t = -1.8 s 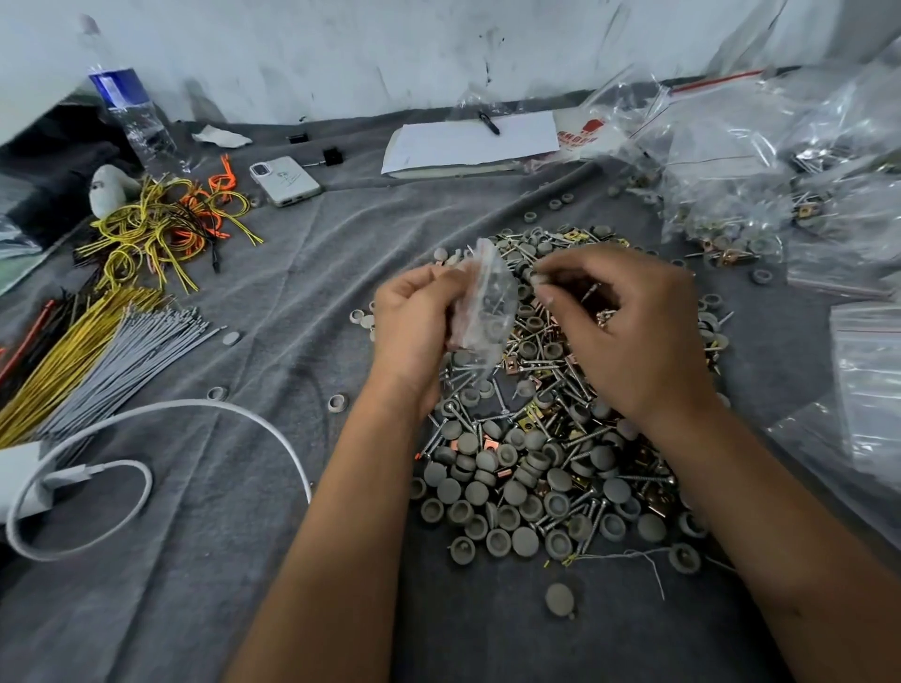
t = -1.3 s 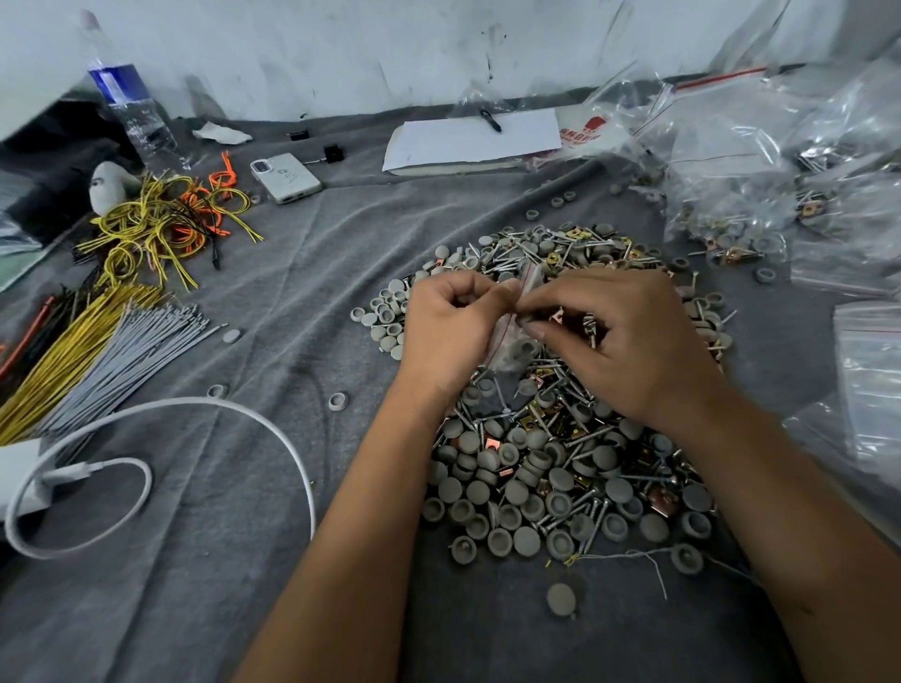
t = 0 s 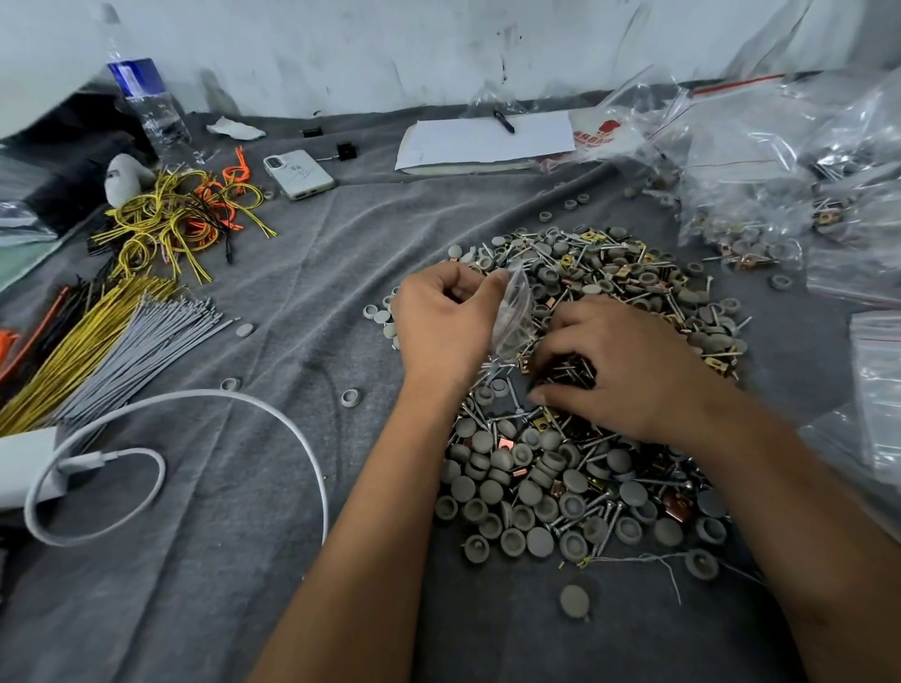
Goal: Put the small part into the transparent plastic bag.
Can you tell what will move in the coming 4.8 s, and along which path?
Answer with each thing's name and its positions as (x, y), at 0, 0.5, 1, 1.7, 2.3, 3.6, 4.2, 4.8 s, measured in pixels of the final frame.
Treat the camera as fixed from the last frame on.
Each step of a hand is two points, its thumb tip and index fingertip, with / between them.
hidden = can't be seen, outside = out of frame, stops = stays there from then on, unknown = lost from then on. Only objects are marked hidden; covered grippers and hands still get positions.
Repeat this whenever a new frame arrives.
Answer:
small transparent zip bag: (512, 313) (530, 331) (528, 328) (511, 315) (512, 314) (538, 332) (522, 319) (517, 313)
square copper clip: (505, 444) (505, 444) (505, 444) (500, 448) (523, 354) hidden hidden hidden
left hand: (501, 271)/(492, 305) (531, 286)/(526, 311) (527, 284)/(524, 311) (502, 273)/(490, 308) (501, 271)/(490, 305) (539, 293)/(534, 320) (515, 278)/(512, 306) (507, 276)/(498, 310)
right hand: (522, 397)/(527, 372) (556, 312)/(554, 291) (555, 326)/(556, 303) (492, 464)/(484, 432) (527, 357)/(532, 338) (561, 305)/(559, 285) (525, 351)/(535, 341) (500, 408)/(501, 409)

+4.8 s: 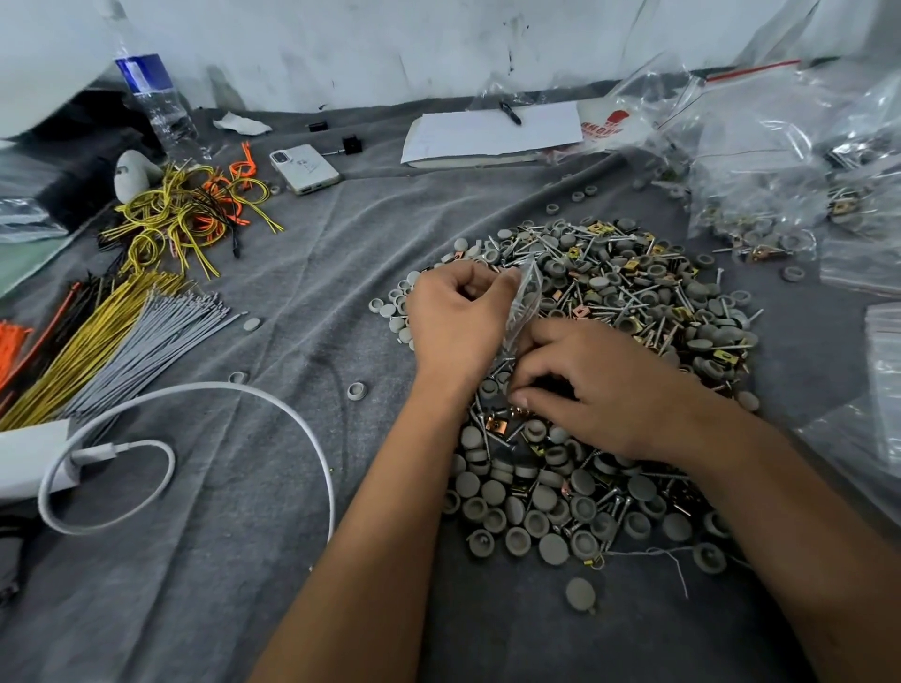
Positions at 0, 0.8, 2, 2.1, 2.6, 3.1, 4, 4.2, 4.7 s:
left hand: (513, 269)/(504, 303) (513, 267)/(503, 301) (511, 270)/(500, 302) (510, 269)/(499, 301) (534, 283)/(527, 306) (519, 272)/(518, 297) (506, 268)/(497, 298) (529, 276)/(524, 301) (533, 276)/(527, 303)
right hand: (505, 401)/(506, 402) (560, 357)/(538, 336) (488, 441)/(497, 425) (490, 442)/(499, 431) (551, 313)/(549, 290) (546, 320)/(554, 302) (506, 372)/(509, 371) (558, 294)/(562, 289) (556, 309)/(558, 296)

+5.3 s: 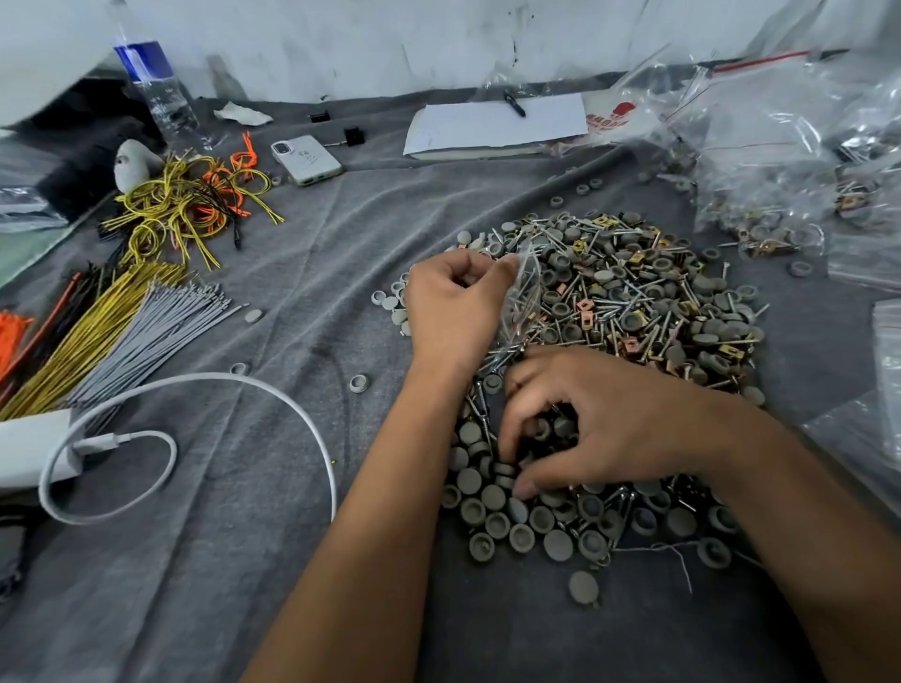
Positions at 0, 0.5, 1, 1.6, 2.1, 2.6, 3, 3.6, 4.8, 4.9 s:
small transparent zip bag: (521, 297) (519, 297) (520, 299) (522, 296) (522, 298) (529, 298) (537, 312) (546, 306) (512, 296) (512, 296)
left hand: (511, 258)/(505, 290) (509, 257)/(503, 289) (510, 257)/(506, 291) (511, 254)/(502, 290) (512, 258)/(506, 288) (522, 260)/(514, 292) (541, 276)/(536, 301) (542, 269)/(533, 293) (492, 258)/(496, 296) (492, 257)/(494, 294)
right hand: (503, 492)/(499, 460) (507, 468)/(522, 450) (546, 332)/(538, 319) (548, 315)/(551, 330) (547, 407)/(547, 391) (563, 305)/(572, 289) (554, 318)/(545, 291) (586, 258)/(595, 258) (565, 324)/(563, 306) (566, 328)/(555, 297)

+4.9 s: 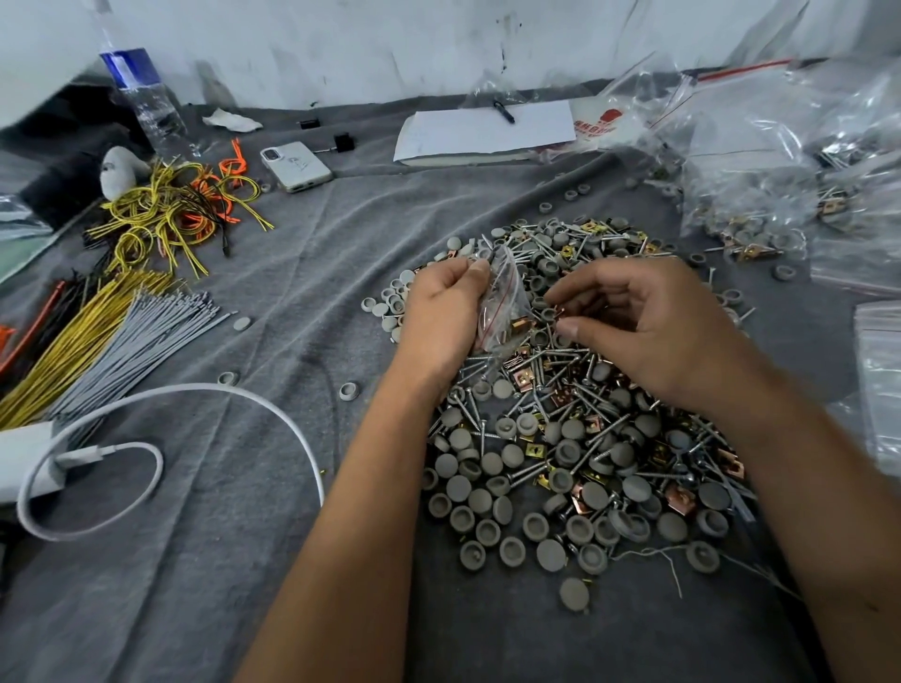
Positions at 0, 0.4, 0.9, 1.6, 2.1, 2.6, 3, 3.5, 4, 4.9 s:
small transparent zip bag: (501, 301) (513, 307) (534, 331) (492, 294) (496, 293) (527, 306) (537, 308) (528, 300) (524, 301) (538, 307)
left hand: (481, 264)/(484, 300) (494, 268)/(500, 307) (532, 278)/(532, 315) (464, 255)/(482, 287) (470, 250)/(476, 290) (510, 263)/(512, 300) (524, 270)/(521, 305) (510, 262)/(504, 305) (500, 257)/(488, 299) (529, 268)/(529, 303)
right hand: (555, 333)/(543, 302) (536, 344)/(533, 307) (559, 316)/(558, 290) (573, 305)/(566, 283) (526, 382)/(522, 338) (572, 284)/(566, 272) (565, 308)/(562, 294) (545, 318)/(538, 300) (533, 365)/(547, 357) (562, 306)/(551, 286)

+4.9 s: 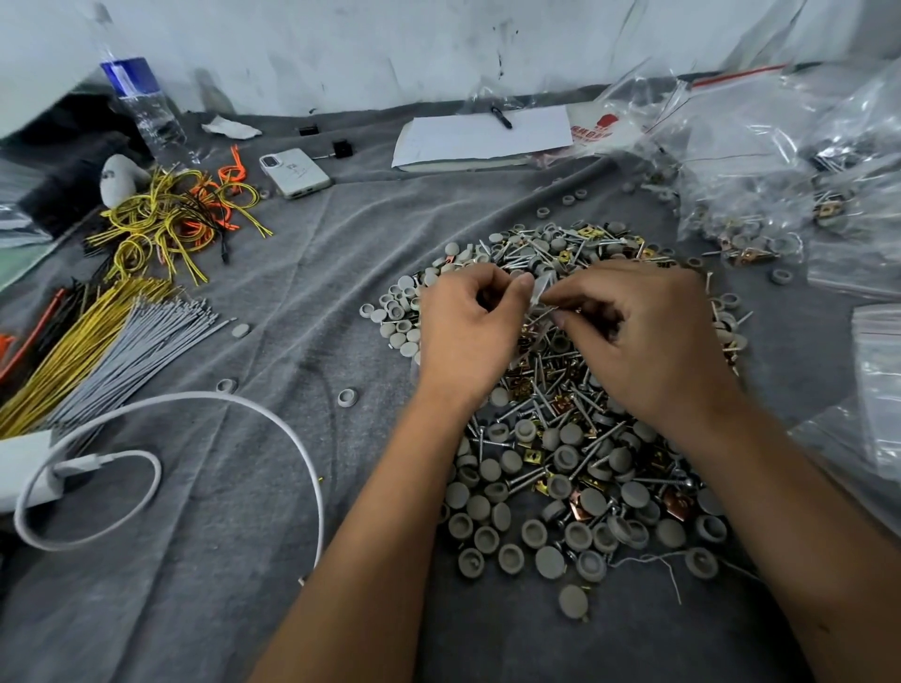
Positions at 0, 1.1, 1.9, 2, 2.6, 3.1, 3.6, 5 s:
left hand: (526, 274)/(526, 309) (499, 265)/(500, 302) (525, 275)/(526, 310) (532, 273)/(530, 312) (501, 264)/(496, 302) (504, 267)/(498, 303) (515, 270)/(512, 308) (507, 266)/(503, 304)
right hand: (559, 312)/(548, 292) (518, 406)/(525, 390) (554, 292)/(557, 287) (556, 292)/(563, 289) (550, 329)/(559, 319) (533, 371)/(544, 365) (550, 295)/(554, 288) (545, 328)/(560, 332)

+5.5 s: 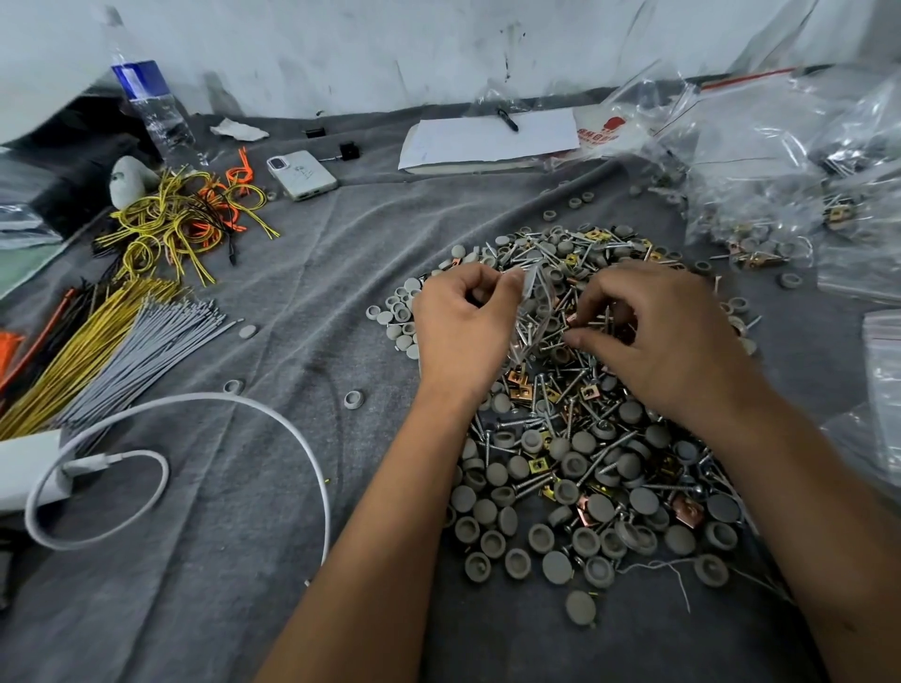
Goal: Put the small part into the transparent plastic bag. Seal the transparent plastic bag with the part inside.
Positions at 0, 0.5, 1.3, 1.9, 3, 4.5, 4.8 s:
small transparent zip bag: (535, 313) (534, 312) (534, 313) (535, 315) (543, 315) (585, 269) (603, 296)
left hand: (512, 268)/(510, 306) (511, 271)/(511, 307) (513, 269)/(509, 305) (516, 269)/(506, 308) (533, 269)/(531, 308) (543, 246)/(538, 254) (586, 324)/(574, 295)
right hand: (560, 339)/(580, 324) (542, 402)/(558, 397) (563, 351)/(574, 351) (576, 345)/(584, 335) (555, 319)/(556, 294) (618, 161)/(609, 179) (661, 179)/(642, 195)

